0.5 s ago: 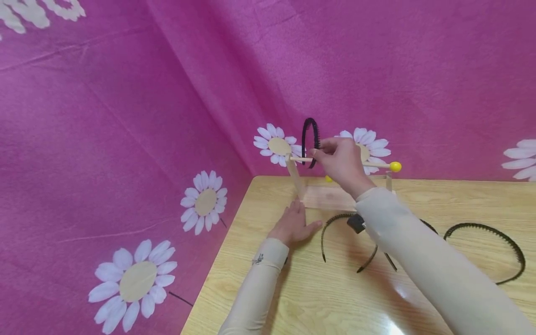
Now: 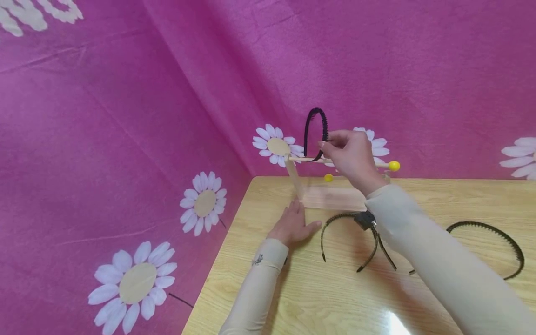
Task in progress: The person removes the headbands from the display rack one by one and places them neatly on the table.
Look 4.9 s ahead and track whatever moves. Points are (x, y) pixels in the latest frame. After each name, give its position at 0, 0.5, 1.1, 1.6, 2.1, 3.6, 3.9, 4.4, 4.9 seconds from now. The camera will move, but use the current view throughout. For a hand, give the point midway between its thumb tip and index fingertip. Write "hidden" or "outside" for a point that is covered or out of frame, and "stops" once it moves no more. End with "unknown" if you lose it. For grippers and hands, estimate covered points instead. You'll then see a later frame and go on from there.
black toothed headband: (316, 134) (333, 136) (365, 146) (394, 162) (429, 170) (528, 214) outside outside outside
right hand: (321, 143) (347, 143) (384, 149) (421, 156) (460, 165) (524, 149) (517, 144) stops

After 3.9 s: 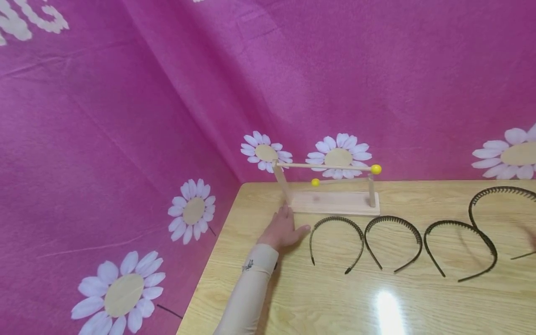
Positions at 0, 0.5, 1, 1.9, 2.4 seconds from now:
black toothed headband: (506, 221) (515, 232) (516, 240) (518, 245) (518, 247)

